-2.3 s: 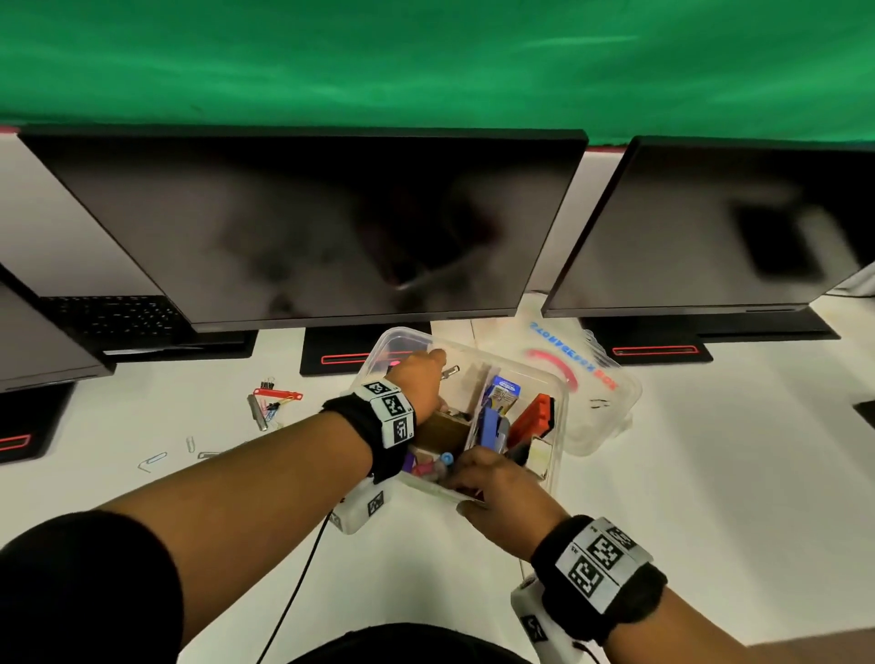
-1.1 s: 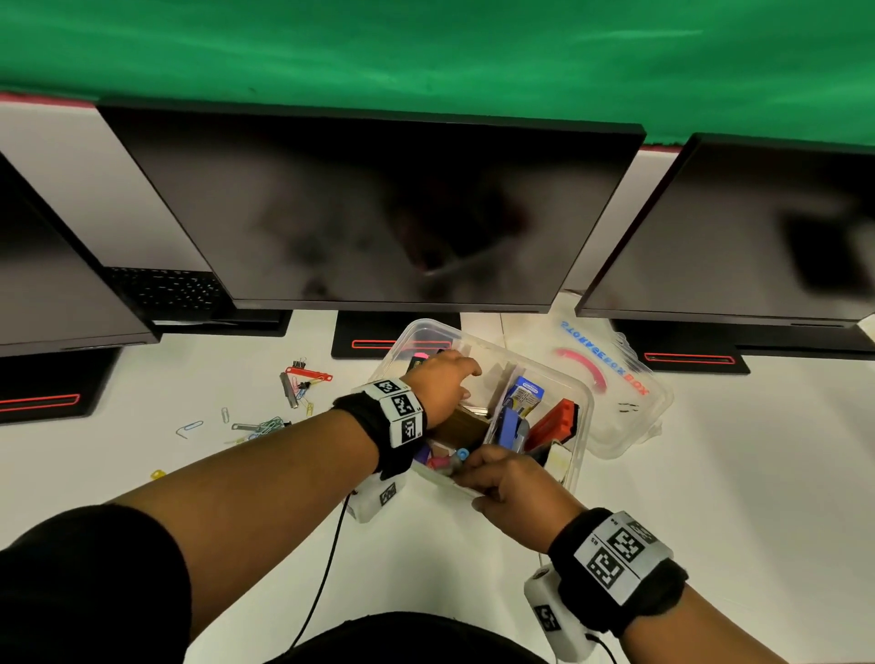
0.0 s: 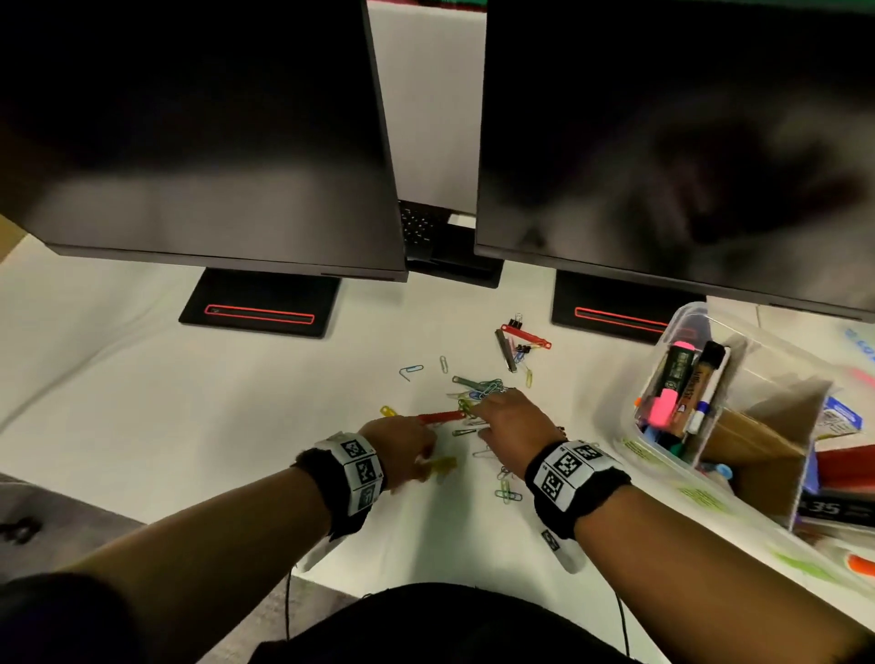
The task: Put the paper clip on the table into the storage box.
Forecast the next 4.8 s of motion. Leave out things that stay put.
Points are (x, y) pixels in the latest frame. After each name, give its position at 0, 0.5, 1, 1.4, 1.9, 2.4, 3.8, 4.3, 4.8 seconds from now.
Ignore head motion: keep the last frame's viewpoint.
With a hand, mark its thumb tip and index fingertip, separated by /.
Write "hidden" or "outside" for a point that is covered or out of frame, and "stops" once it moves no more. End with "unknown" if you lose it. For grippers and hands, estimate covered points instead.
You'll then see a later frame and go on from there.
red paper fastener strip: (440, 416) (444, 414) (446, 418) (429, 374) (422, 405) (432, 414) (660, 327) (772, 346) (833, 411)
yellow paper fastener strip: (442, 465) (425, 430) (423, 429) (422, 429) (424, 429) (425, 428) (657, 345) (737, 366) hidden
silver metal fastener strip: hidden (491, 390) (515, 387) (530, 402) (488, 398) (502, 405) (796, 371) hidden hidden
left hand: (436, 469)/(423, 458) (420, 409)/(426, 413) (434, 410)/(436, 396) (416, 381)/(421, 375) (414, 422)/(419, 402) (427, 420)/(422, 413) (645, 343)/(638, 345) (723, 357)/(723, 332) (784, 392)/(774, 380)
right hand: (483, 424)/(471, 408) (495, 396)/(489, 401) (522, 389)/(502, 393) (514, 394)/(513, 389) (488, 409)/(493, 409) (497, 412)/(495, 404) (794, 390)/(801, 389) (810, 391)/(796, 387) (787, 566)/(745, 495)

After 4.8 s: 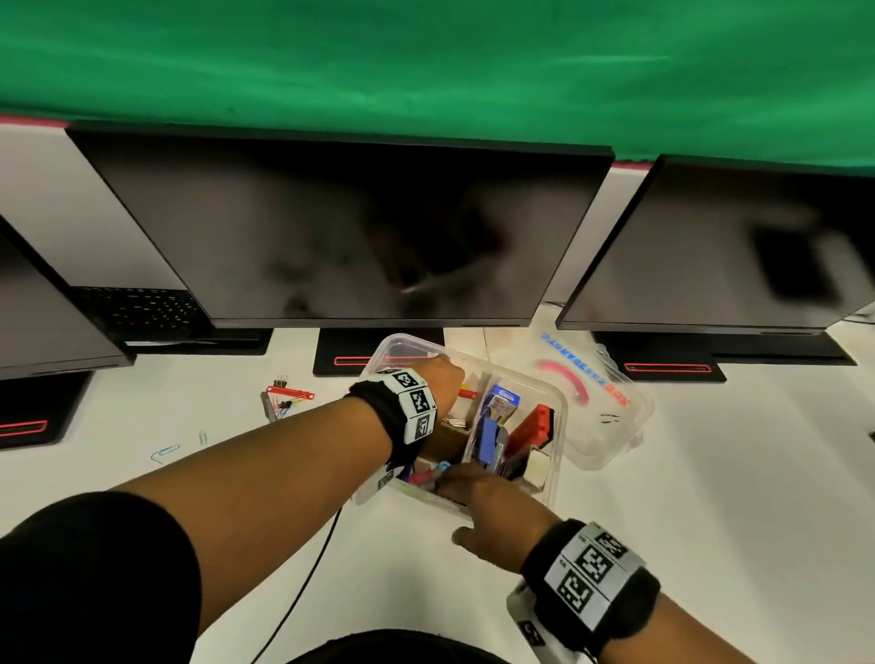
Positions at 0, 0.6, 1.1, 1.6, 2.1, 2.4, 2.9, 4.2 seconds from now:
red paper fastener strip: (466, 394) (430, 412) hidden hidden hidden hidden hidden hidden
red paper fastener strip: (290, 392) (290, 392) (290, 392) (273, 388) (249, 451) (248, 457) (258, 436) (284, 440)
dark metal fastener strip: (268, 407) (268, 407) (268, 407) (263, 405) (233, 476) (232, 474) (229, 470) (221, 436)
pile of colored paper clips: (331, 484) (331, 484) (331, 484) (331, 484) (307, 503) (281, 498) (211, 485) (211, 485)
left hand: (448, 389)/(451, 381) (343, 373)/(371, 370) (177, 477)/(205, 460) (163, 482)/(200, 452) (213, 462)/(232, 441) (219, 462)/(240, 447) (202, 466)/(212, 467) (184, 427)/(194, 430)
right hand: (452, 527)/(430, 479) (376, 475)/(378, 465) (271, 465)/(274, 448) (277, 409)/(285, 389) (260, 457)/(252, 438) (254, 463)/(258, 448) (267, 443)/(264, 444) (266, 457)/(266, 435)

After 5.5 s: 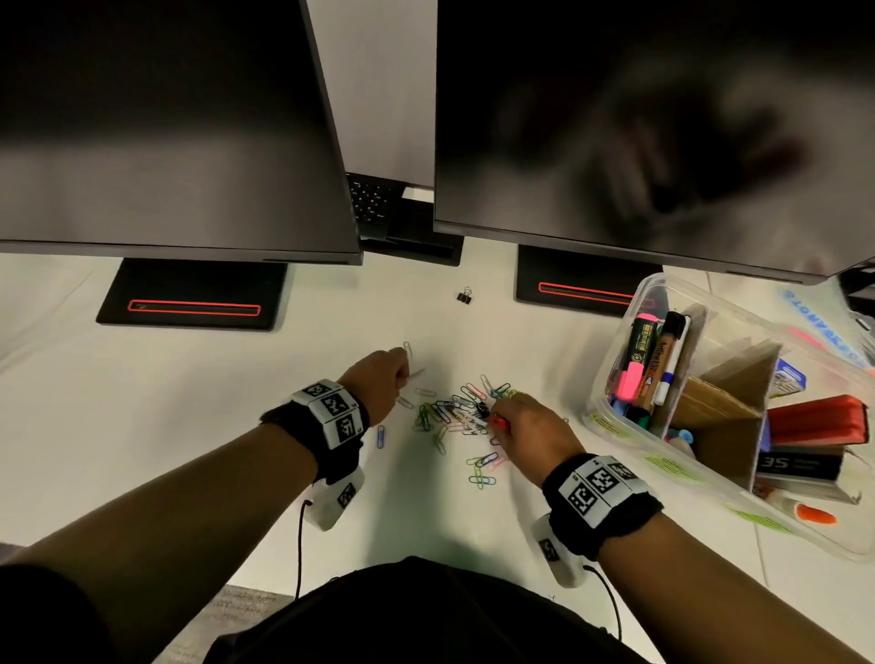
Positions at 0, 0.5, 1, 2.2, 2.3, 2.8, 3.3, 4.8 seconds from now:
red paper fastener strip: (499, 423) (557, 426) (540, 440) hidden hidden hidden hidden hidden
dark metal fastener strip: (414, 374) (354, 374) (370, 404) hidden hidden hidden hidden hidden
pile of colored paper clips: (461, 415) (461, 415) (461, 415) (461, 415) (461, 415) (461, 415) (461, 415) (453, 432)
left hand: (393, 376)/(402, 379) (342, 376)/(360, 365) (357, 414)/(372, 407) (723, 343)/(743, 326) (707, 342)/(735, 325) (457, 382)/(462, 363) (387, 440)/(375, 359) (418, 406)/(416, 366)
right hand: (492, 417)/(490, 420) (555, 427)/(546, 425) (532, 435)/(534, 438) (759, 369)/(750, 365) (758, 372)/(741, 364) (537, 422)/(526, 407) (511, 452)/(538, 401) (469, 415)/(463, 359)

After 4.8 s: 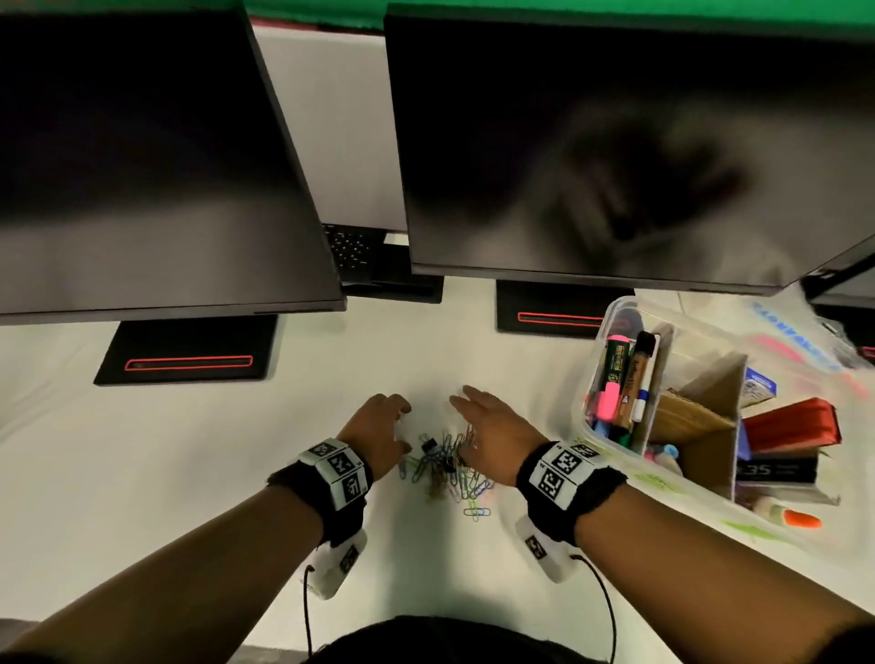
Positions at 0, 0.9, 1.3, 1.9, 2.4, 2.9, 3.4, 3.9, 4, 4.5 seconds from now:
pile of colored paper clips: (446, 465) (455, 462) (459, 439) (485, 417) (528, 371) (673, 343) (675, 388) stops
left hand: (410, 442)/(406, 402) (462, 476)/(447, 445) (452, 430)/(457, 419) (486, 419)/(490, 407) (529, 373)/(538, 359) (683, 352)/(687, 338) (719, 366)/(722, 336) (587, 331)/(607, 326) (558, 343)/(574, 340) (493, 476)/(463, 408)
right hand: (459, 447)/(450, 392) (469, 468)/(458, 448) (473, 432)/(460, 429) (514, 415)/(500, 418) (553, 393)/(545, 377) (710, 363)/(705, 346) (736, 375)/(711, 349) (711, 345)/(681, 336) (678, 341)/(657, 336) (648, 342)/(646, 333)

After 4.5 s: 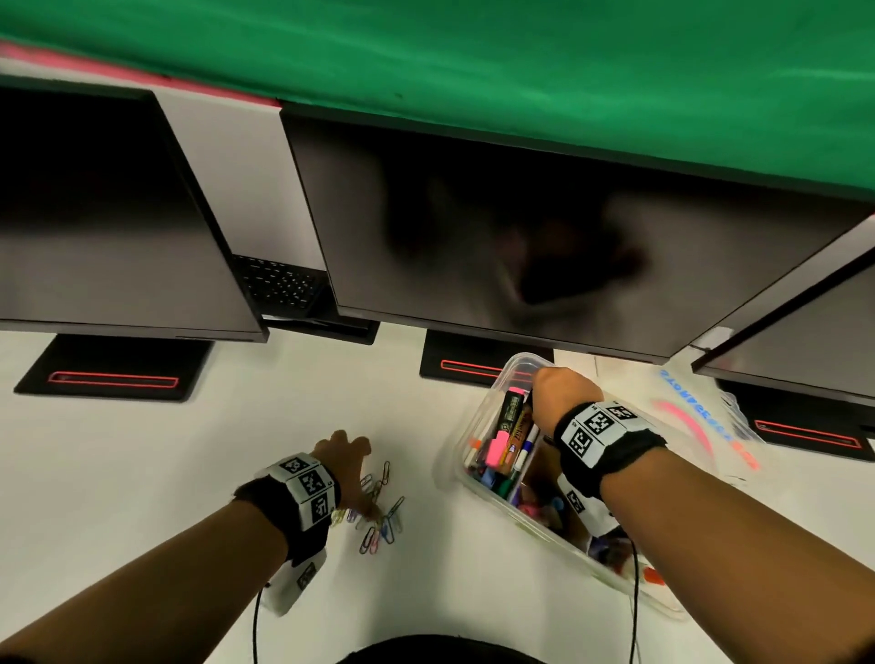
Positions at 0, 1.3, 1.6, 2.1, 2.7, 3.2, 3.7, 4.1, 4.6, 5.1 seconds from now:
small bunch of paper clips: (375, 507) (379, 503) (379, 503) (373, 487) (378, 511) (399, 488) (582, 415) (563, 442) hidden hidden
few green and yellow paper clips: hidden hidden hidden hidden hidden hidden hidden (379, 495) (342, 487) (388, 453)
pair of paper clips: hidden hidden hidden hidden hidden (430, 584) (430, 584) (430, 584) (428, 585) (430, 564)
left hand: (382, 515)/(370, 447) (358, 500)/(364, 459) (334, 542)/(343, 474) (349, 485)/(355, 451) (372, 509)/(369, 495) (370, 492)/(372, 492) (373, 493)/(374, 484) (366, 488)/(372, 486) (334, 490)/(334, 489) (384, 457)/(384, 458)
right hand: (537, 397)/(540, 389) (431, 465)/(425, 452) (381, 576)/(391, 499) (376, 495)/(382, 449) (388, 509)/(387, 504) (403, 474)/(387, 467) (582, 421)/(572, 418) (574, 416)/(561, 416) (425, 595)/(436, 553) (436, 560)/(437, 556)

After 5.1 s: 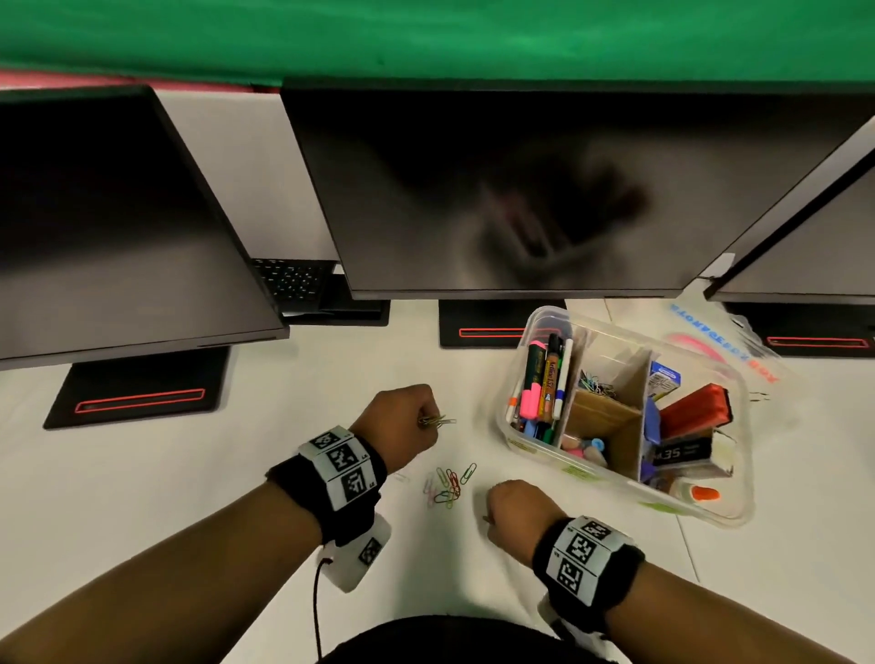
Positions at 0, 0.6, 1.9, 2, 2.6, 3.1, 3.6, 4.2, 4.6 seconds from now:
few green and yellow paper clips: (436, 420) (619, 355) hidden hidden hidden hidden hidden hidden hidden
small bunch of paper clips: (448, 485) (448, 485) (448, 485) (448, 485) (435, 480) (431, 480) (427, 476) (450, 467) (482, 471)
left hand: (431, 425)/(434, 426) (617, 361)/(623, 358) (374, 471)/(386, 450) (373, 475)/(383, 455) (404, 468)/(420, 454) (432, 480)/(416, 463) (429, 479)/(420, 465) (431, 470)/(427, 448) (449, 463)/(446, 461)
right hand: (495, 513)/(494, 510) (638, 377)/(641, 388) (465, 510)/(466, 459) (463, 514)/(471, 457) (439, 485)/(444, 453) (439, 484)/(430, 472) (441, 473)/(435, 468) (456, 460)/(459, 464) (474, 470)/(470, 471)

